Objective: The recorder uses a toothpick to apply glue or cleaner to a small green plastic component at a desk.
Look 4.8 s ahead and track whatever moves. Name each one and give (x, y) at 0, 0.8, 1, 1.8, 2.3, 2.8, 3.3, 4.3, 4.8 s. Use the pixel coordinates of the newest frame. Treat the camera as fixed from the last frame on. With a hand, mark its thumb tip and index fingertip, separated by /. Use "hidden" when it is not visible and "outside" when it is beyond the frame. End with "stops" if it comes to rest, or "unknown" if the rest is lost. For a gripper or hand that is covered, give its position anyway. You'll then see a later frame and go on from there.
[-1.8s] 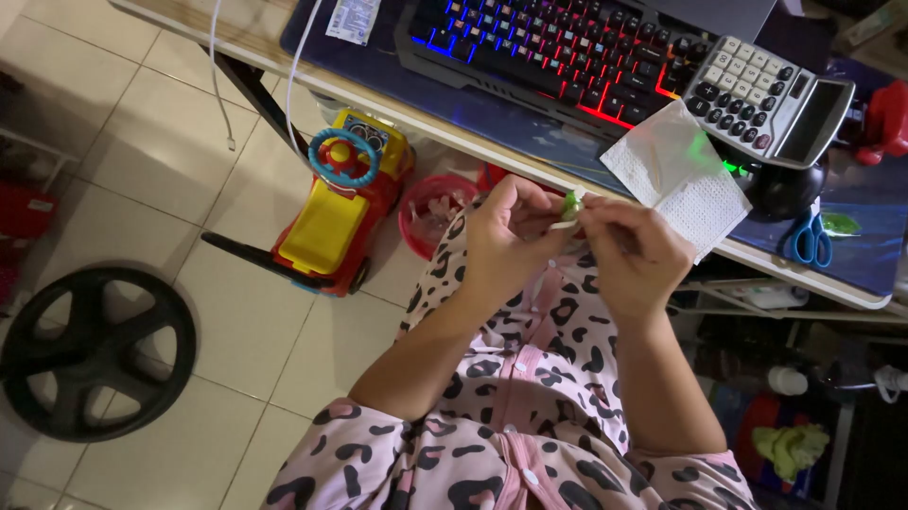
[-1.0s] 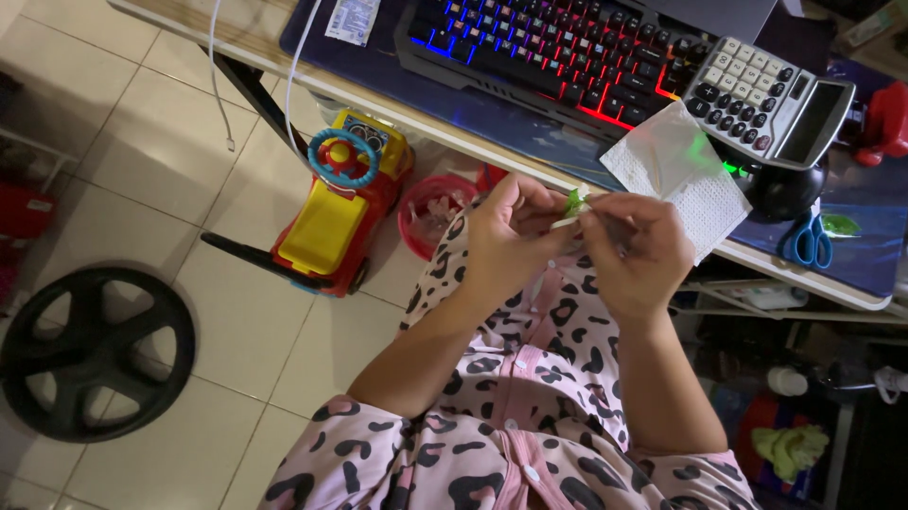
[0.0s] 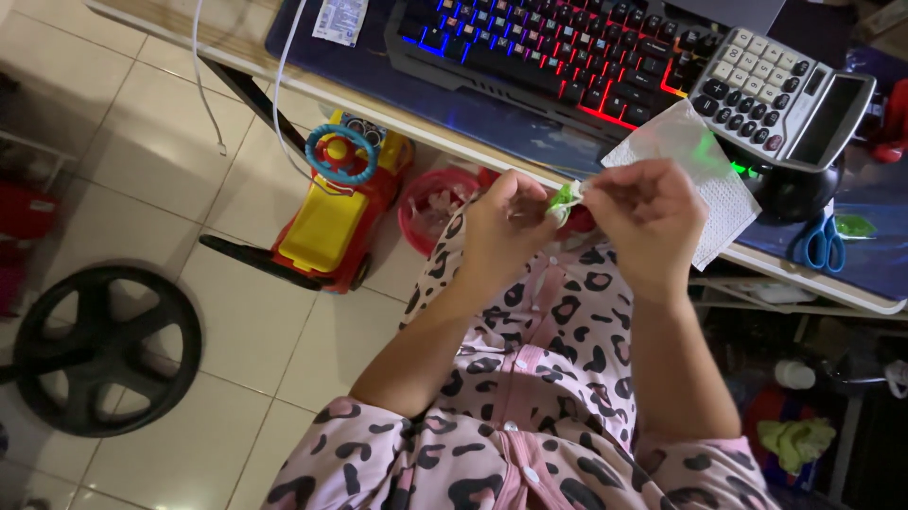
green plastic correction tape component: (562, 203) (563, 203) (562, 204) (567, 203) (561, 199) (542, 202) (549, 199) (545, 201) (541, 201)
small white tape spool: (579, 190) (579, 153) (582, 156) (582, 141) (582, 138) (556, 147) (558, 139) stops
left hand: (557, 214)/(543, 196) (557, 214)/(537, 197) (556, 212)/(537, 195) (562, 211)/(544, 197) (553, 207)/(538, 190) (536, 204)/(518, 189) (544, 201)/(526, 184) stops
right hand: (593, 193)/(617, 179) (588, 153)/(612, 134) (593, 151)/(613, 134) (593, 141)/(615, 131) (593, 139)/(611, 128) (557, 146)/(564, 136) (600, 143)/(597, 131) (564, 206)/(561, 191) (558, 200)/(560, 192)

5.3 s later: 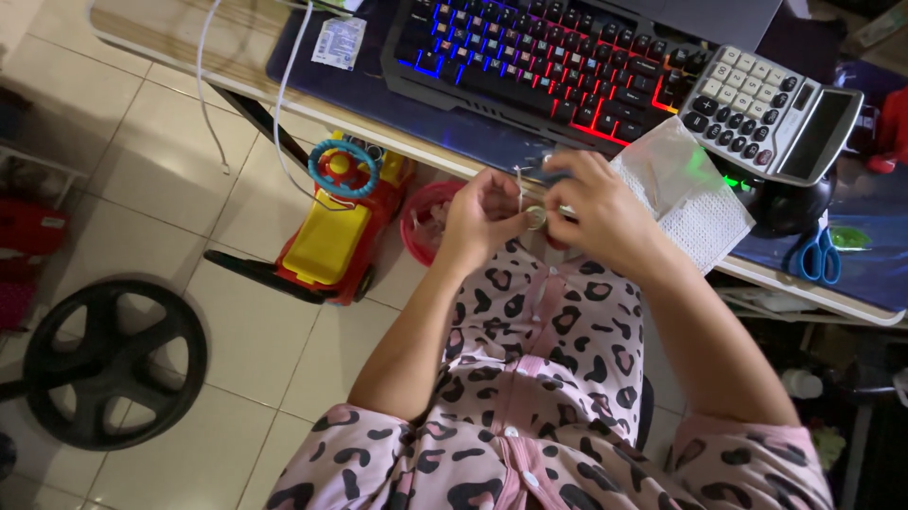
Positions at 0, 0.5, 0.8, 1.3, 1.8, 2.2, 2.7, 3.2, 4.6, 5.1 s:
green plastic correction tape component: (536, 217) (541, 209) (541, 208) (541, 208) (559, 197) (563, 189) (563, 188) (563, 190) (588, 193) (597, 192)
left hand: (534, 217)/(517, 196) (536, 210)/(514, 194) (536, 211)/(513, 194) (537, 208)/(516, 194) (551, 199)/(536, 185) (554, 191)/(537, 178) (555, 189)/(536, 179) (549, 191)/(530, 174) (570, 201)/(556, 200) (611, 218)/(601, 217)
right hand: (549, 215)/(558, 209) (609, 190)/(611, 184) (627, 180)/(628, 170) (592, 186)/(596, 179) (714, 207)/(712, 211) (694, 281)/(684, 282) (680, 293)/(670, 291) (668, 300)/(654, 307) (657, 214)/(663, 212) (653, 208)/(657, 199)

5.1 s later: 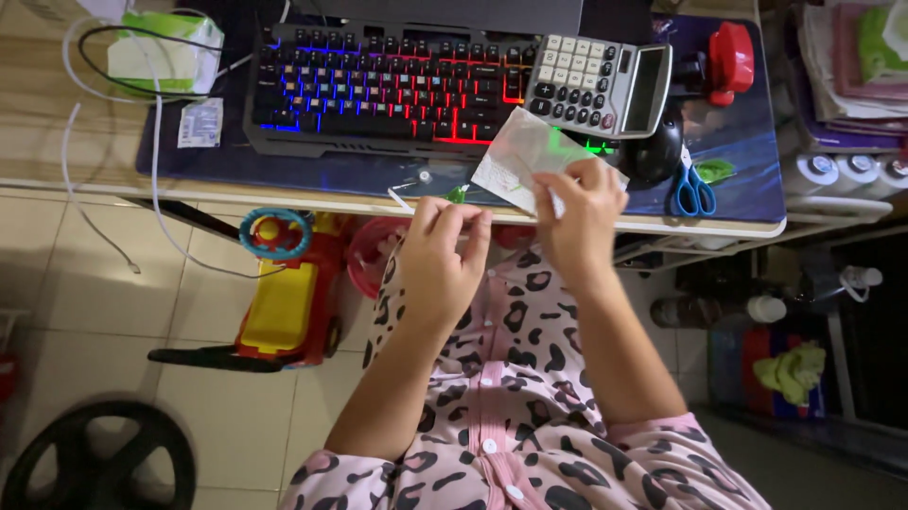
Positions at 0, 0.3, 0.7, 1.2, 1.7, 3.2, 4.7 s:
green plastic correction tape component: (455, 195) (452, 208) (446, 229) stops
small white glue bottle with yellow label: hidden hidden outside outside (585, 191) (518, 275) (533, 398)
left hand: (486, 213)/(477, 215) (516, 227)/(505, 223) (592, 219)/(595, 209) (584, 180)/(577, 176) (577, 212)/(571, 179) (525, 292)/(539, 274) (539, 403)/(546, 391)
right hand: (538, 187)/(538, 178) (701, 64)/(697, 57) outside outside (617, 164)/(619, 145) (568, 268)/(560, 274) (530, 390)/(535, 380)

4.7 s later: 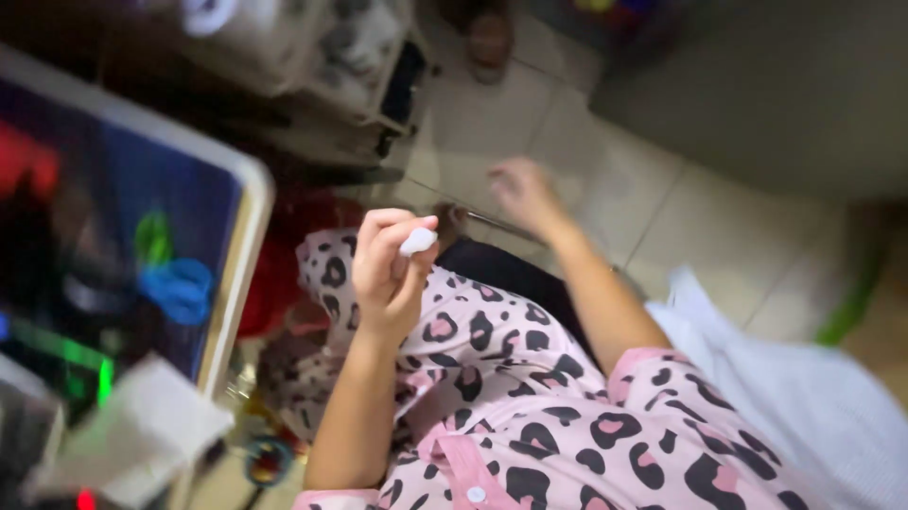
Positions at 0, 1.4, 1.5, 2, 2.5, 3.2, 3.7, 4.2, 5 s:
small white glue bottle with yellow label: (417, 241) (468, 280) (477, 280) (504, 288) (455, 277) (394, 178) outside outside outside
left hand: (431, 240)/(427, 223) (475, 283)/(481, 258) (486, 286)/(492, 258) (514, 293)/(521, 263) (455, 283)/(465, 255) (415, 192)/(399, 164) outside outside outside
right hand: (495, 187)/(494, 173) (476, 365)/(474, 348) (476, 369)/(473, 350) (471, 360)/(468, 350) (466, 344)/(466, 336) (449, 173)/(453, 154) outside outside outside

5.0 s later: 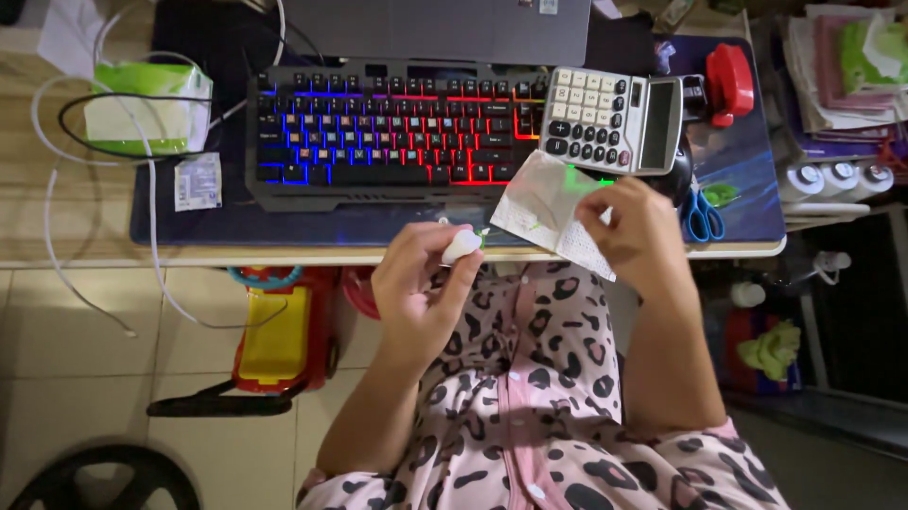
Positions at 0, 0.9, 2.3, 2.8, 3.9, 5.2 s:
small white glue bottle with yellow label: (461, 245) (445, 248) (542, 239) (544, 228) (546, 217) (556, 178)
white paper tissue: (553, 210) (553, 210) (568, 184) (566, 185) (577, 201) (583, 194)
wooden toothpick: hidden (557, 190) hidden hidden (590, 180) hidden
left hand: (476, 251)/(463, 235) (460, 252)/(445, 234) (552, 248)/(540, 233) (551, 241)/(537, 224) (553, 230)/(535, 216) (557, 194)/(539, 181)
right hand: (579, 213)/(583, 206) (555, 200)/(565, 193) (568, 225)/(579, 209) (588, 222)/(590, 209) (611, 176)/(610, 181) (605, 178)/(604, 177)

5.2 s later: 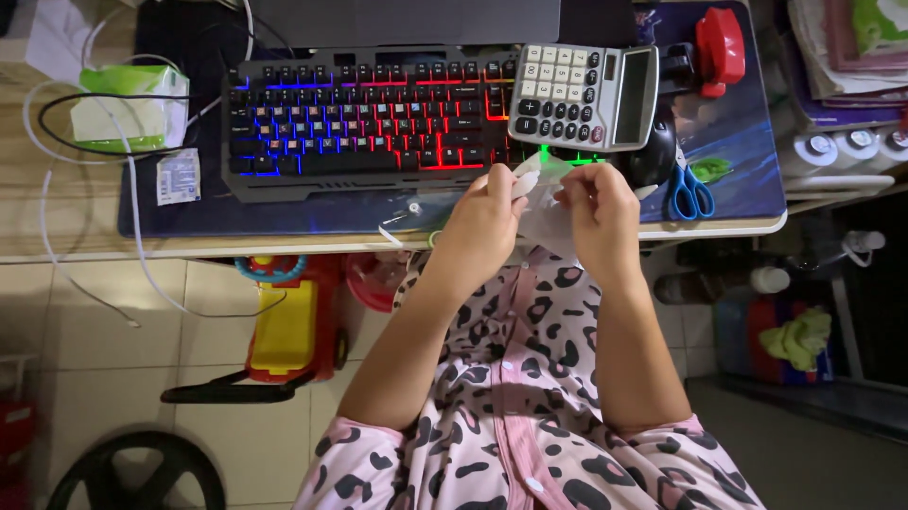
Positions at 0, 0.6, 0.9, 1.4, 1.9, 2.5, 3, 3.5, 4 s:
small white glue bottle with yellow label: (524, 183) (528, 197) (527, 188) (526, 218) (515, 253) (529, 277) (528, 288) (534, 294) (533, 302)
white paper tissue: (549, 198) (558, 203) (559, 205) (525, 223) stops
wooden toothpick: hidden (581, 181) (614, 188) (617, 207) (604, 240) (578, 267) (593, 273) (590, 269) (613, 268)
left hand: (525, 199)/(505, 186) (524, 208)/(507, 196) (524, 203)/(513, 183) (528, 231)/(520, 209) (511, 267)/(506, 237) (516, 291)/(517, 260) (522, 301)/(524, 270) (530, 306)/(520, 279) (542, 334)/(521, 291)
right hand: (573, 181)/(572, 180) (610, 177)/(607, 176) (652, 180)/(643, 184) (665, 194)/(652, 205) (656, 227)/(659, 231) (597, 276)/(608, 255) (606, 263)/(621, 270) (604, 261)/(613, 270) (604, 261)/(614, 272)

